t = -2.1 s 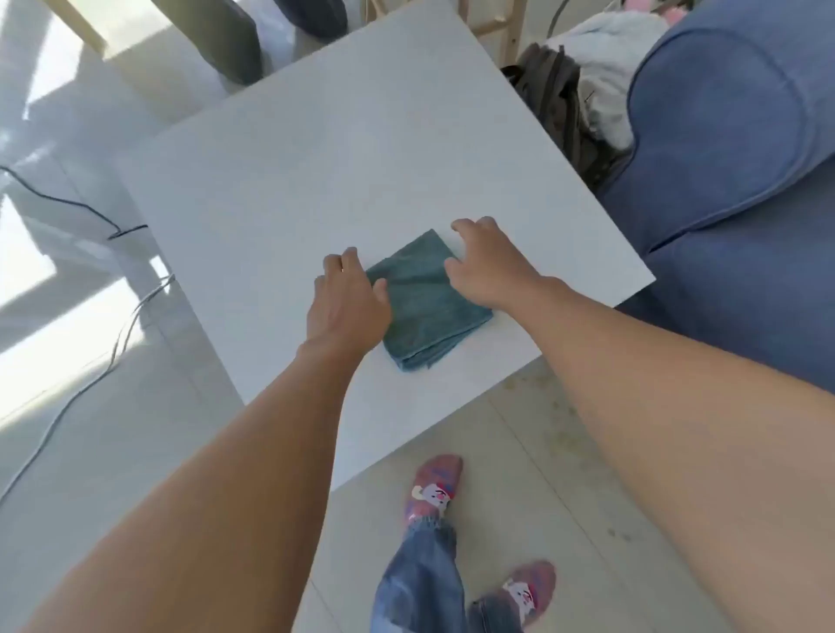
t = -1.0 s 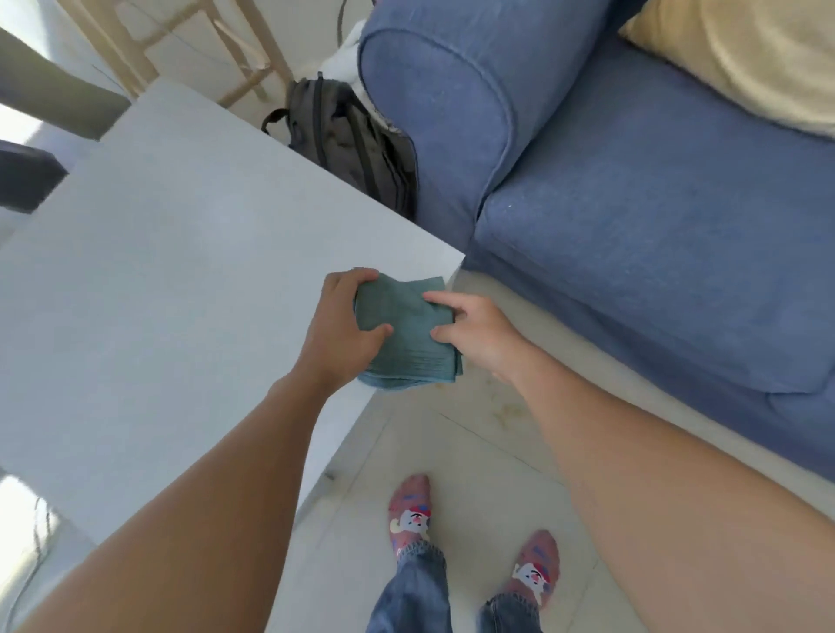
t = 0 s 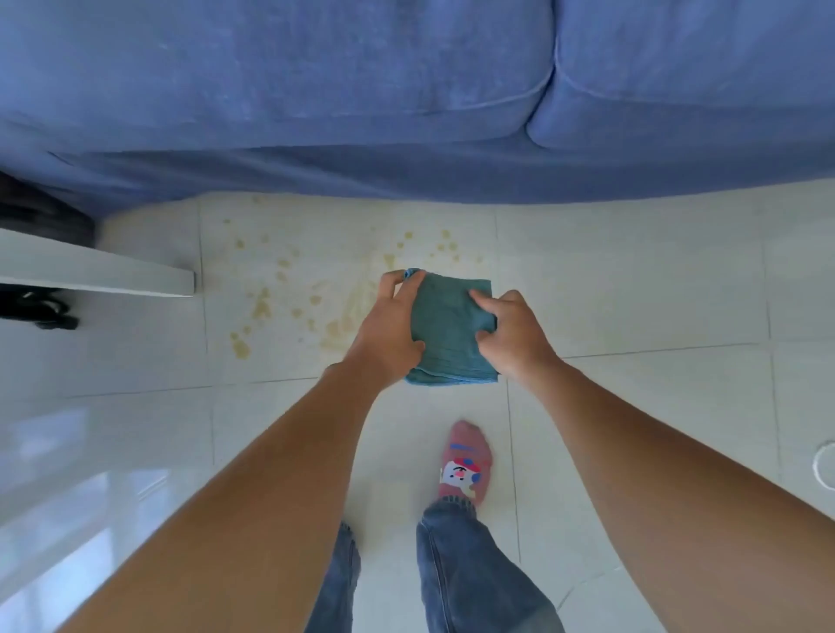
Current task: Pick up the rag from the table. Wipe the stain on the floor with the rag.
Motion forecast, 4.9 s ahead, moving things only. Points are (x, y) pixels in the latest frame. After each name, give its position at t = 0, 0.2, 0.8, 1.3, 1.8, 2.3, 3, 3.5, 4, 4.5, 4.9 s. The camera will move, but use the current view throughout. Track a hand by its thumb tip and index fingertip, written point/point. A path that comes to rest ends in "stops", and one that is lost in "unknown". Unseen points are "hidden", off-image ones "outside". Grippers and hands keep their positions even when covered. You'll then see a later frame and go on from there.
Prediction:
folded teal rag: (451, 328) (458, 327) (457, 314) (453, 317) (454, 320) (452, 322) (467, 314) (473, 300) (457, 298) (468, 303) (458, 294)
left hand: (417, 345)/(420, 273) (428, 338)/(433, 281) (434, 323)/(436, 287) (441, 342)/(441, 307) (438, 344)/(440, 310) (436, 346)/(432, 311) (427, 389)/(431, 361) (426, 392)/(435, 366) (427, 392)/(435, 366) (428, 395)/(439, 371) (428, 397)/(439, 372)
right hand: (486, 329)/(475, 288) (484, 328)/(479, 294) (482, 298)/(473, 292) (472, 320)/(475, 289) (466, 348)/(469, 316) (452, 321)/(457, 296) (454, 323)/(464, 288) (453, 306)/(469, 273) (440, 307)/(450, 272) (451, 312)/(462, 279) (446, 305)/(447, 271)

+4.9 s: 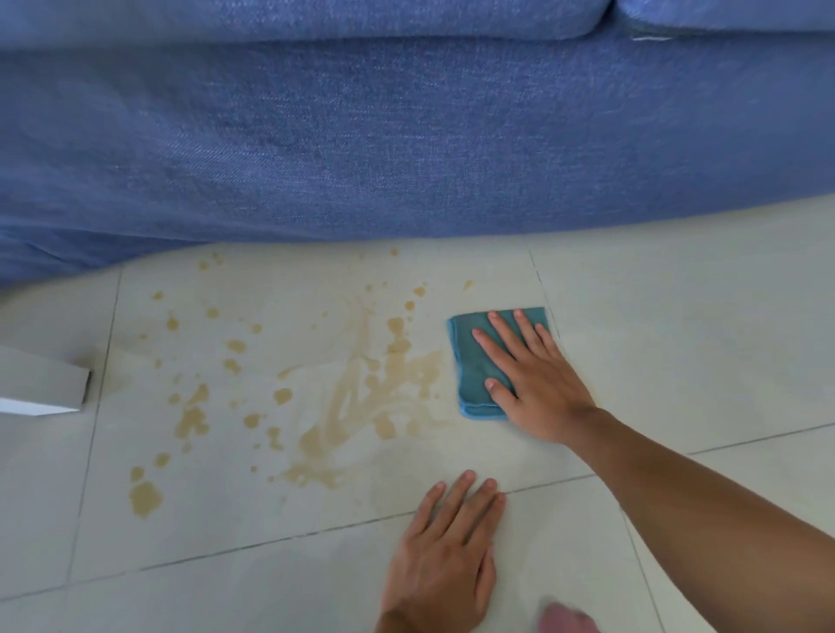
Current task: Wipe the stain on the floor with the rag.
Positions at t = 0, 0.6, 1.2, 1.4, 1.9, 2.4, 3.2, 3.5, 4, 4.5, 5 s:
folded teal rag: (504, 364) (486, 317) (412, 288) (445, 307) (453, 316) (474, 345) (469, 377) (447, 387) (354, 426) (293, 462) (250, 489)
left hand: (488, 560)/(499, 504) (490, 557)/(500, 504) (487, 554)/(495, 501) (486, 555)/(496, 502) (487, 554)/(495, 499) (412, 540)/(398, 484) (261, 595)/(202, 558) (261, 594)/(203, 556) (261, 593)/(204, 555) (257, 597)/(207, 556) (186, 611)/(146, 560)
right hand: (490, 381)/(481, 331) (480, 328)/(467, 282) (408, 299)/(383, 262) (447, 322)/(417, 280) (433, 332)/(425, 284) (453, 360)/(446, 311) (440, 400)/(447, 337) (414, 413)/(427, 346) (324, 464)/(325, 387) (272, 512)/(256, 431) (238, 540)/(198, 481)

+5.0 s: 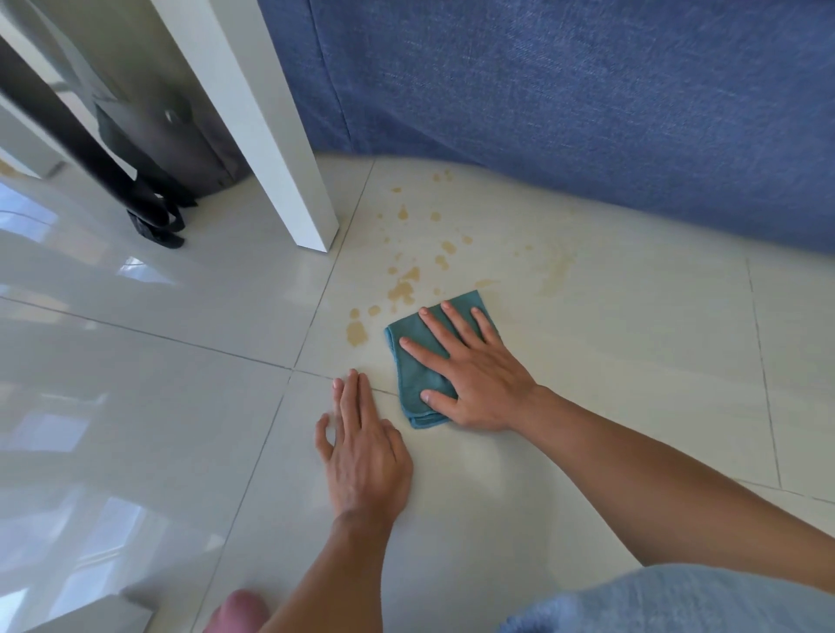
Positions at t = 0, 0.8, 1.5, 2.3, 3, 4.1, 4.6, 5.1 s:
folded teal rag: (442, 358) (566, 385) (548, 370) (495, 351) (481, 395) (496, 325) (587, 325) (596, 254)
left hand: (376, 424)/(355, 376) (391, 422)/(366, 380) (403, 419)/(373, 378) (390, 427)/(362, 382) (440, 468)/(365, 377) (440, 462)/(364, 383) (498, 429)/(438, 359) (504, 414)/(446, 359)
right hand: (423, 392)/(405, 335) (546, 413)/(529, 352) (518, 405)/(511, 345) (469, 387)/(445, 332) (470, 441)/(432, 391) (445, 347)/(463, 287) (537, 332)/(569, 285) (559, 267)/(566, 220)

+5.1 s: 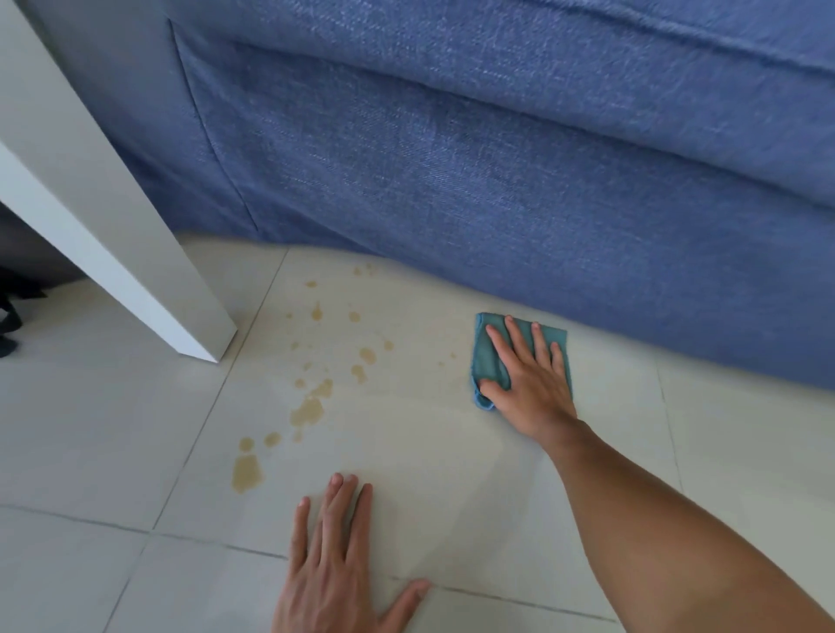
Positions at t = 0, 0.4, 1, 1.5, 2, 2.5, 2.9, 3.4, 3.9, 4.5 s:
folded teal rag: (522, 367) (483, 382) (465, 371) (600, 470) (488, 391) (450, 426) (432, 354) (410, 313) (407, 318) (379, 293)
left hand: (425, 579)/(359, 495) (422, 575)/(359, 490) (417, 575)/(358, 488) (420, 577)/(362, 489) (407, 567)/(358, 487) (253, 539)/(168, 482) (251, 533)/(174, 483) (266, 537)/(178, 482) (258, 532)/(178, 484) (263, 537)/(178, 485)
right hand: (485, 381)/(492, 325) (470, 408)/(444, 356) (429, 395)/(425, 338) (554, 478)/(574, 425) (438, 399)/(460, 348) (407, 445)/(414, 377) (402, 363)/(405, 309) (383, 327)/(379, 277) (381, 330)/(376, 280) (372, 302)/(346, 260)

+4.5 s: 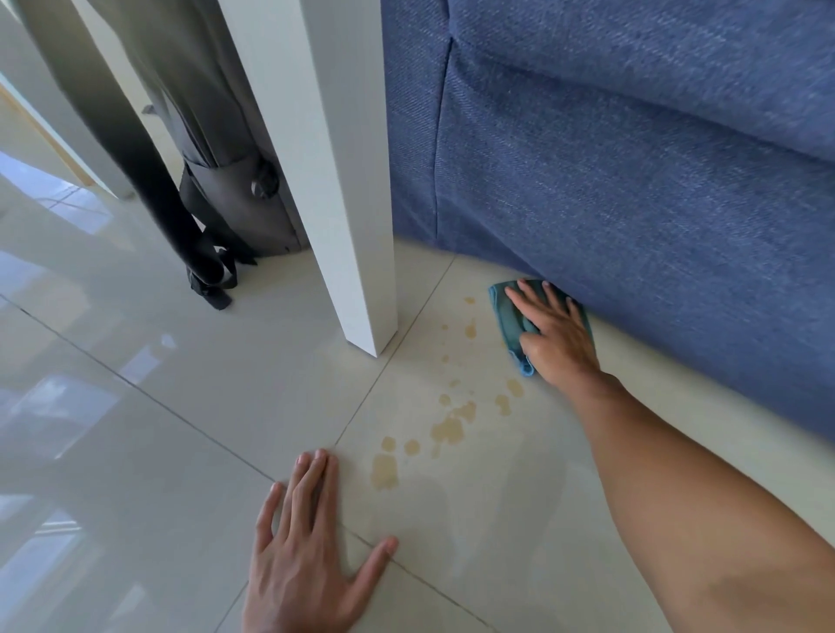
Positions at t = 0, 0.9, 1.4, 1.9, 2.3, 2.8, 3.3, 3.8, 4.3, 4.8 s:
folded teal rag: (540, 326) (471, 331) (560, 398) (522, 367) (466, 369) (531, 443) (487, 405) (443, 418) (406, 429) (429, 423)
left hand: (392, 544)/(329, 464) (388, 539)/(330, 463) (383, 536)/(327, 465) (383, 533)/(330, 462) (382, 530)/(328, 460) (391, 542)/(328, 463) (392, 541)/(327, 460) (405, 559)/(325, 461) stops
right hand: (532, 335)/(511, 283) (467, 346)/(420, 314) (534, 409)/(529, 349) (511, 386)/(479, 327) (459, 396)/(416, 348) (477, 454)/(506, 391) (463, 440)/(440, 366) (415, 466)/(394, 384) (352, 481)/(363, 388) (371, 453)/(396, 370)

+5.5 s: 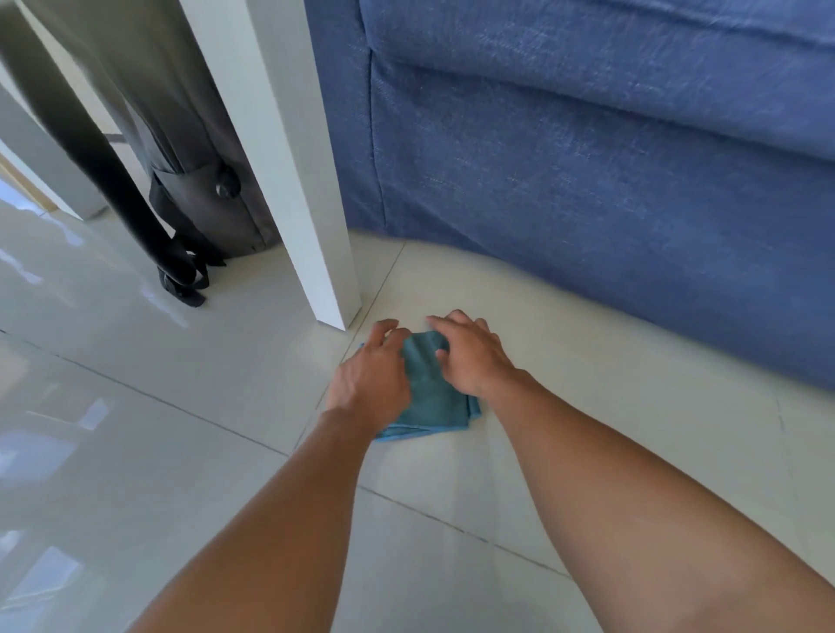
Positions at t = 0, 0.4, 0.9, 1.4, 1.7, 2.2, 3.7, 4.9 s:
folded teal rag: (421, 386) (423, 374) (425, 407) (425, 401) (420, 399) (418, 399) (561, 442) (380, 394)
left hand: (397, 362)/(407, 329) (390, 328)/(393, 325) (364, 430)/(356, 388) (376, 500)/(309, 412) (377, 497)/(311, 413) (375, 495)/(312, 412) (384, 537)/(322, 439) (375, 527)/(302, 425)
right hand: (440, 347)/(429, 319) (462, 330)/(447, 327) (432, 384)/(431, 372) (419, 397)/(451, 359) (390, 383)/(391, 349) (392, 393)/(393, 364) (516, 451)/(522, 393) (342, 430)/(329, 374)

